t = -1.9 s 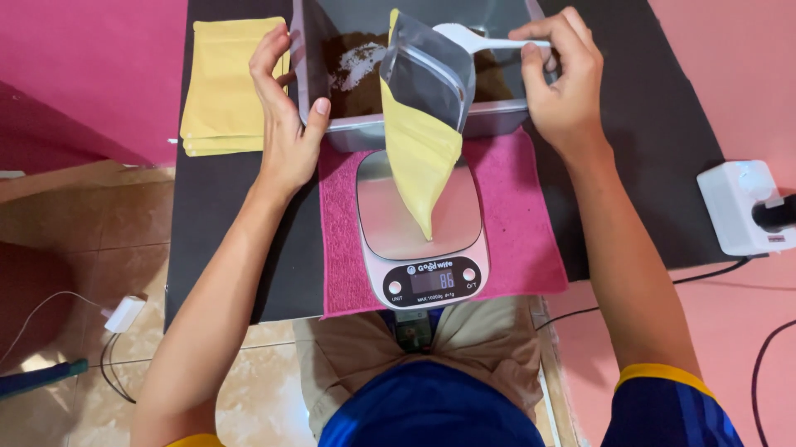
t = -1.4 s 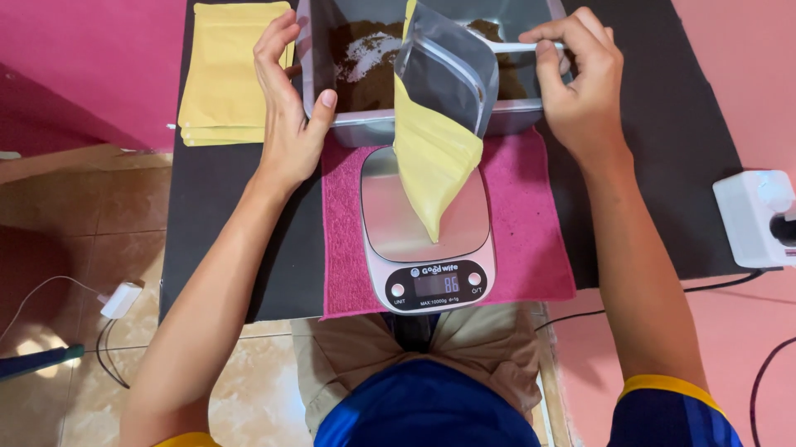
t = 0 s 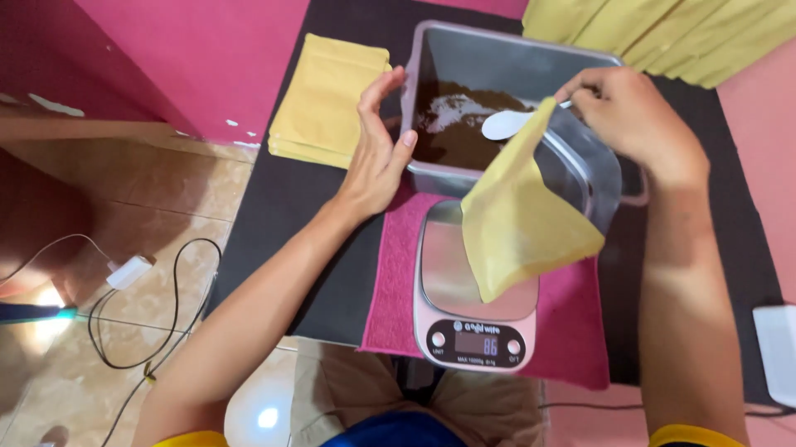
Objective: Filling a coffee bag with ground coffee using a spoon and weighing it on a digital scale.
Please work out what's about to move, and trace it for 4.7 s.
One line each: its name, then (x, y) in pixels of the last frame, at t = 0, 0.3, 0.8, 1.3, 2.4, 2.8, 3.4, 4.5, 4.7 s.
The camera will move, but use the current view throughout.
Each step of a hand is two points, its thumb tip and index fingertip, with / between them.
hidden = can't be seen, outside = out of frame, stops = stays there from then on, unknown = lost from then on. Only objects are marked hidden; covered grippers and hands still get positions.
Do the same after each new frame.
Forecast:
white plastic spoon: (527, 117) (488, 77) (482, 141) (472, 135) (641, 50) (675, 56) (682, 118) (679, 156) (759, 109)
left hand: (412, 134)/(391, 77) (407, 127)/(392, 74) (413, 129)/(403, 78) (412, 130)/(403, 79) (442, 179)/(423, 102) (513, 314)/(492, 161) (504, 289)/(485, 157) (477, 254)/(479, 148) (424, 167)/(431, 101)
right hand: (585, 97)/(557, 111) (526, 73)/(508, 77) (513, 139)/(493, 146) (482, 133)/(472, 129) (702, 36)/(680, 41) (750, 46)/(724, 46) (763, 97)/(738, 97) outside/(752, 134) outside

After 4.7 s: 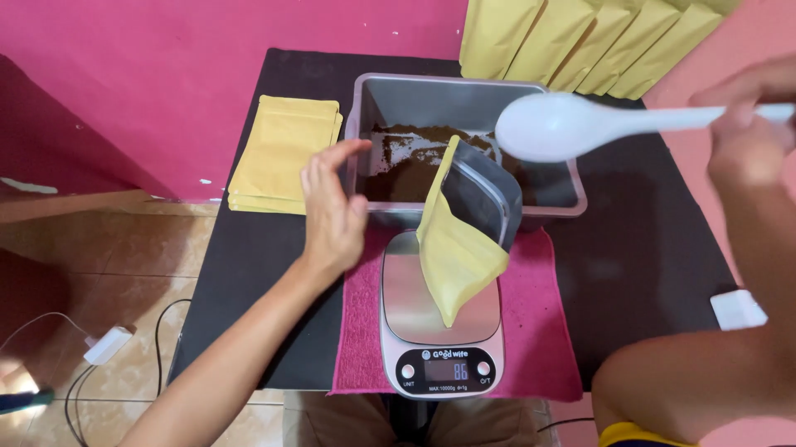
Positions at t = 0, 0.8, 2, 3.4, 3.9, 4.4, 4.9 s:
white plastic spoon: (634, 122) (603, 123) (578, 134) (533, 76) (548, 75) (578, 107) (559, 142)
left hand: (356, 207)/(361, 146) (345, 164)/(356, 152) (343, 169)/(351, 155) (382, 229)/(365, 156) (444, 314)/(405, 191) (393, 232)/(386, 167) (392, 219)/(384, 166)
right hand: (734, 123)/(688, 117) (648, 109)/(638, 121) (621, 117)/(598, 118) (573, 63)/(561, 66) (595, 67)/(580, 66) (637, 86)/(621, 89) (605, 123)/(597, 126)

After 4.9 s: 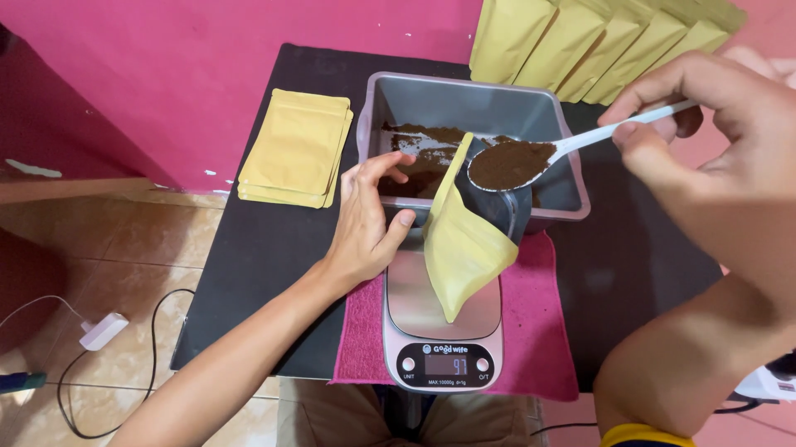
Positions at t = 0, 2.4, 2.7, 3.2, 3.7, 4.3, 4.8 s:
white plastic spoon: (577, 142) (604, 115) (554, 130) (470, 154) (539, 99) (585, 94) (596, 148)
left hand: (408, 210)/(403, 159) (375, 187)/(376, 145) (366, 185)/(368, 147) (373, 183)/(374, 148) (376, 182)/(377, 148) stops
right hand: (623, 125)/(615, 127) (618, 123)/(616, 121) (501, 174)/(500, 184) (489, 143)/(481, 149) (570, 95)/(571, 91) (628, 83)/(631, 81) (653, 130)/(645, 132)

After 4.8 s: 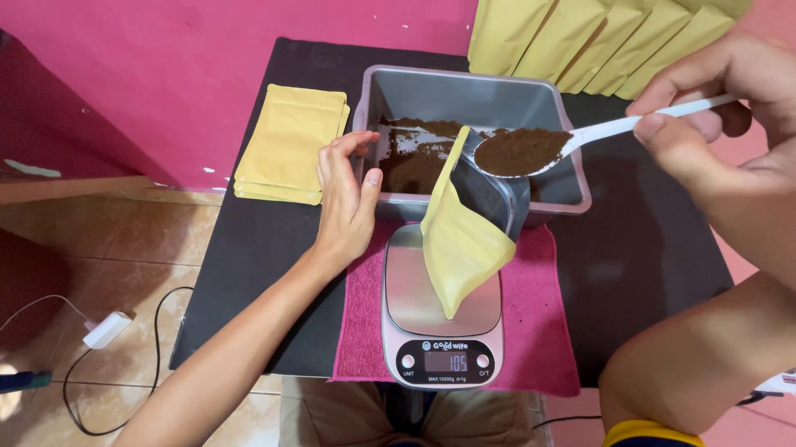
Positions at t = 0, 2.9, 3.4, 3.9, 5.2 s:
white plastic spoon: (595, 133) (615, 82) (543, 113) (470, 144) (423, 151)
right hand: (653, 113)/(645, 115) (686, 75)/(685, 109) (500, 165)/(484, 167) (495, 134)/(481, 137) (453, 152)/(437, 152)

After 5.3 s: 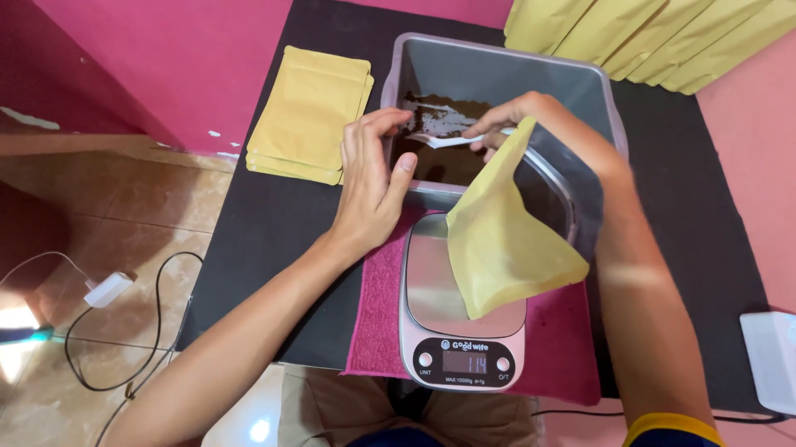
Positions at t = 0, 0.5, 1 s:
white plastic spoon: (458, 140) (478, 142) (503, 150)
right hand: (481, 139)/(460, 140) (527, 131)/(489, 148) (571, 126)/(544, 136)

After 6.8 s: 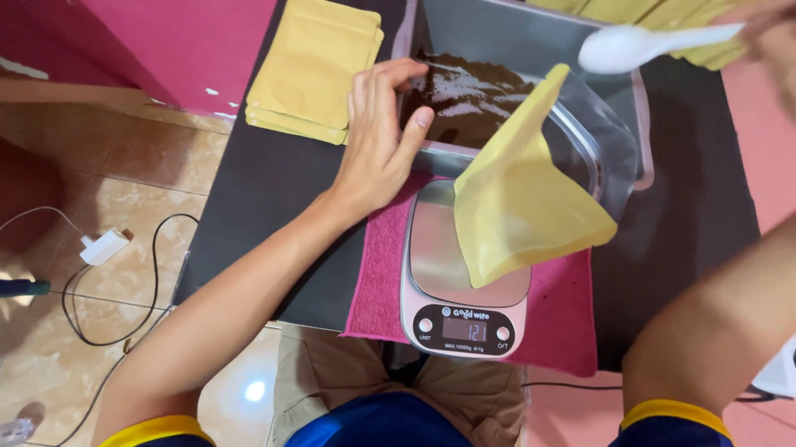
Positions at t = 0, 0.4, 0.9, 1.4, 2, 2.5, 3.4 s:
white plastic spoon: hidden (521, 110) (513, 84) (643, 8) (734, 19) (706, 92) (679, 120)

